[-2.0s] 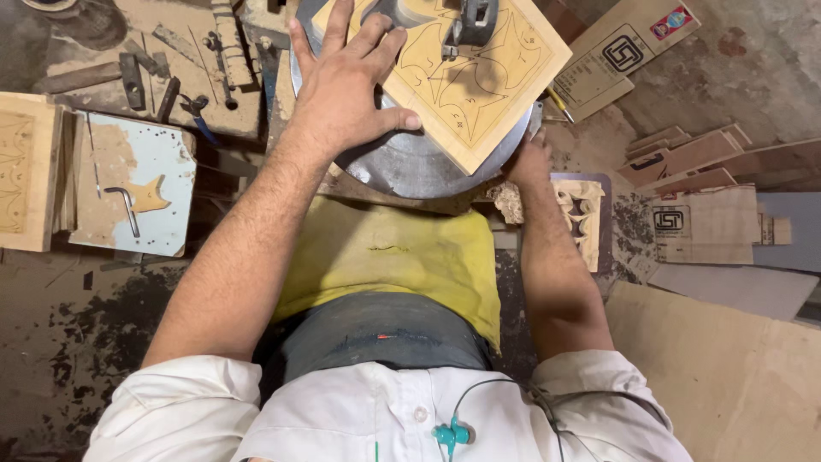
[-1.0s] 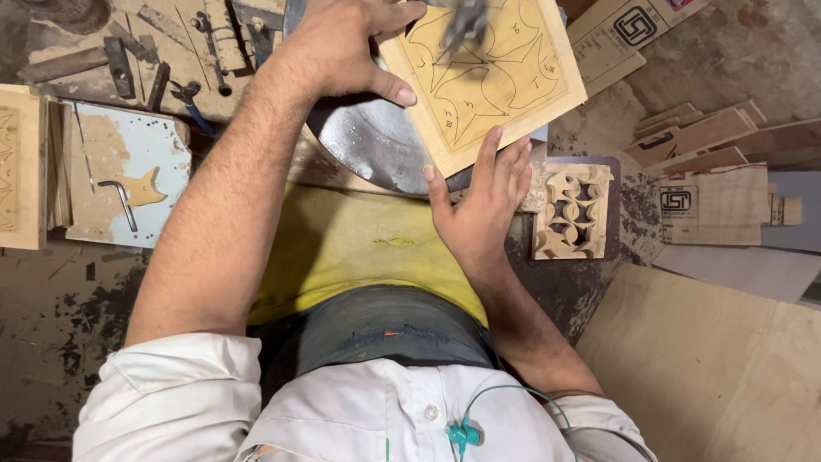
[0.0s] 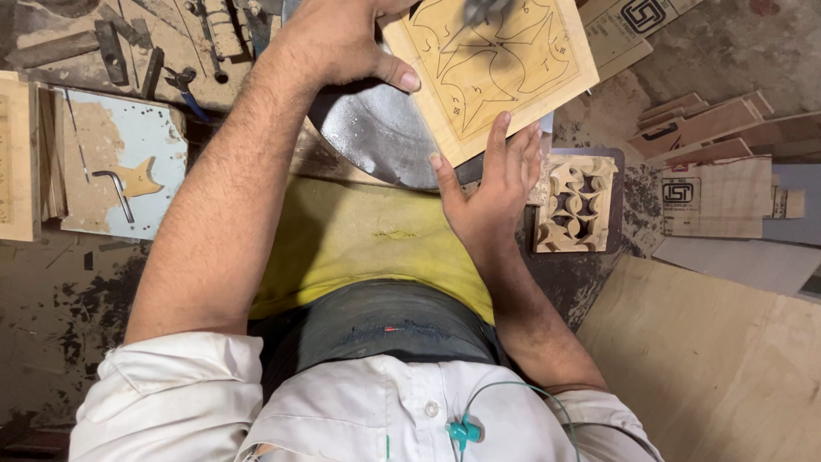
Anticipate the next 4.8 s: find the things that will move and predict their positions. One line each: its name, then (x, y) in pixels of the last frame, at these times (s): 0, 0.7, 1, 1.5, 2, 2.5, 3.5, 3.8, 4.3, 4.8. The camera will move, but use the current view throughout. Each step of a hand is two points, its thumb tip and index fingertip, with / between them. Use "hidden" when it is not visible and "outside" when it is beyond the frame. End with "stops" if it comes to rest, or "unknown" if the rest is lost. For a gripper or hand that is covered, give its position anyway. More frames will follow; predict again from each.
wooden board with traced pattern: (475, 36) (476, 37) (475, 33) (475, 23) (475, 20) (476, 20) (471, 17) stops
left hand: (413, 89)/(411, 17) (412, 89)/(393, 32) (415, 84)/(397, 21) (417, 82)/(393, 26) (418, 80)/(390, 16) (416, 77)/(386, 7) stops
right hand: (436, 160)/(505, 115) (435, 161)/(505, 114) (437, 157)/(506, 109) (444, 150)/(510, 97) (444, 147)/(511, 92) (445, 145)/(510, 88) (446, 142)/(509, 84) stops

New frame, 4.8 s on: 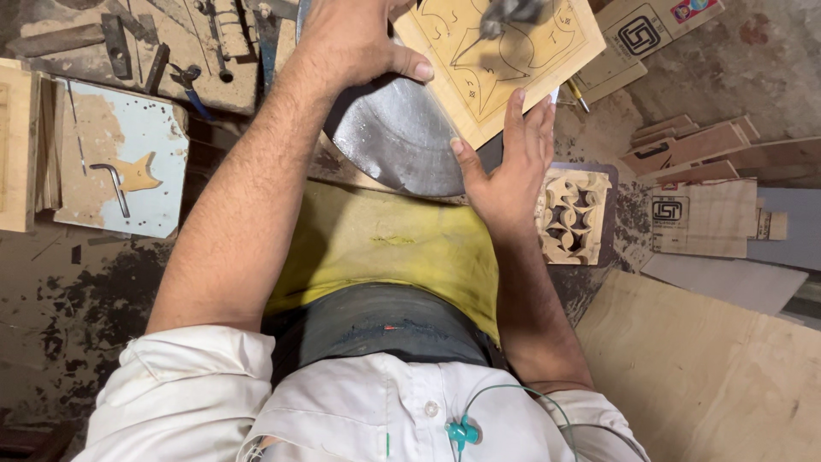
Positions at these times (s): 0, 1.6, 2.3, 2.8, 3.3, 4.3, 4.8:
wooden board with traced pattern: (485, 23) (455, 10) (414, 47) (404, 54) (407, 43) stops
left hand: (431, 79)/(402, 10) (431, 138)/(401, 36) (493, 197)/(482, 117) (458, 183)/(437, 87) (457, 178)/(433, 83) (451, 174)/(432, 80) (443, 174)/(433, 73)
right hand: (457, 145)/(522, 91) (510, 101)/(542, 59) unknown

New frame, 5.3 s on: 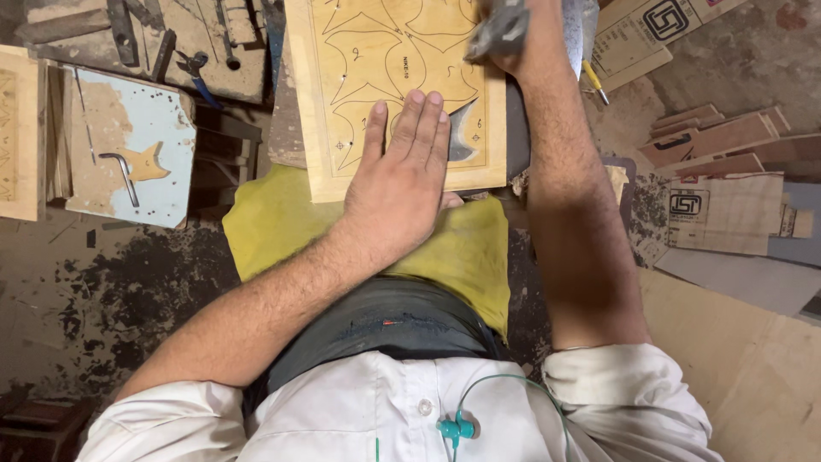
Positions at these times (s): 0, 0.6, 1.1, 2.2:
wooden board with traced pattern: (403, 65) (405, 66) (407, 56) (401, 48)
left hand: (457, 204)/(439, 118) (461, 202)/(442, 116) (457, 195)/(437, 108) (439, 189)/(427, 99)
right hand: (498, 19)/outside (492, 5)/outside (494, 10)/(493, 3) (500, 20)/(503, 19)

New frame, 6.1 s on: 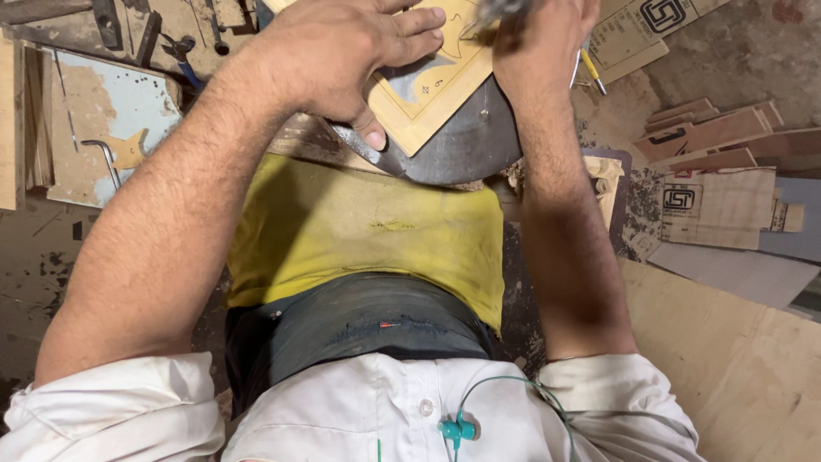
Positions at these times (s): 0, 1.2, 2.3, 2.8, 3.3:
wooden board with traced pattern: (404, 19) (426, 16) (461, 22) (468, 23) (474, 22)
left hand: (368, 148)/(438, 34) (355, 123)/(443, 19) (361, 108)/(446, 13) unknown
right hand: (525, 23)/outside (526, 31)/outside (529, 50)/outside (531, 49)/(562, 17) (537, 55)/(583, 1)

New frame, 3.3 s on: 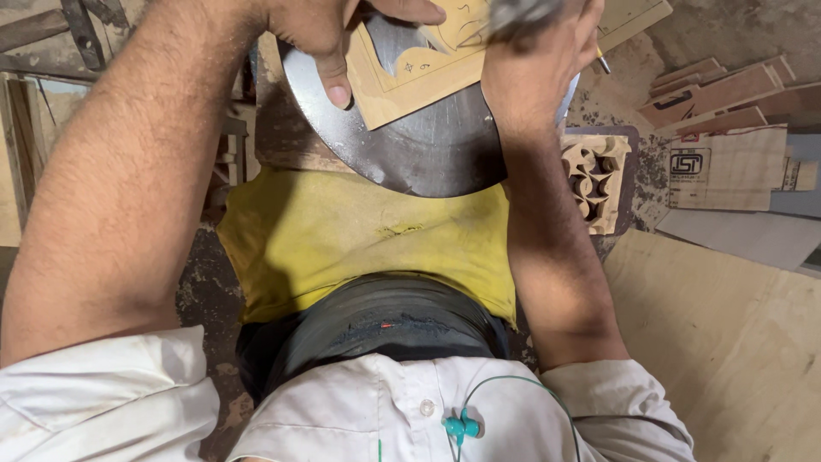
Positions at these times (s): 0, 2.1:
wooden board with traced pattern: (449, 13) (388, 11)
right hand: (519, 39)/outside (411, 120)/(488, 30)

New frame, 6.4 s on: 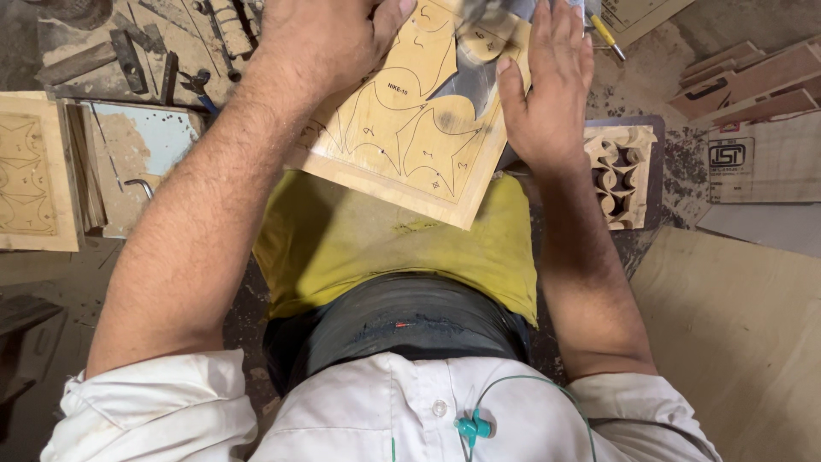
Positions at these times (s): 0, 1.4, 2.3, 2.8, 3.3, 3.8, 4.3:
left hand: outside/(385, 2) (397, 23)/outside (388, 22)/outside (386, 29)/outside (318, 127)/(268, 71) (319, 122)/(276, 73) (322, 117)/(277, 67)
right hand: (509, 66)/(545, 5) (516, 33)/outside (509, 25)/outside (505, 31)/outside (504, 21)/outside (505, 16)/outside (511, 9)/outside

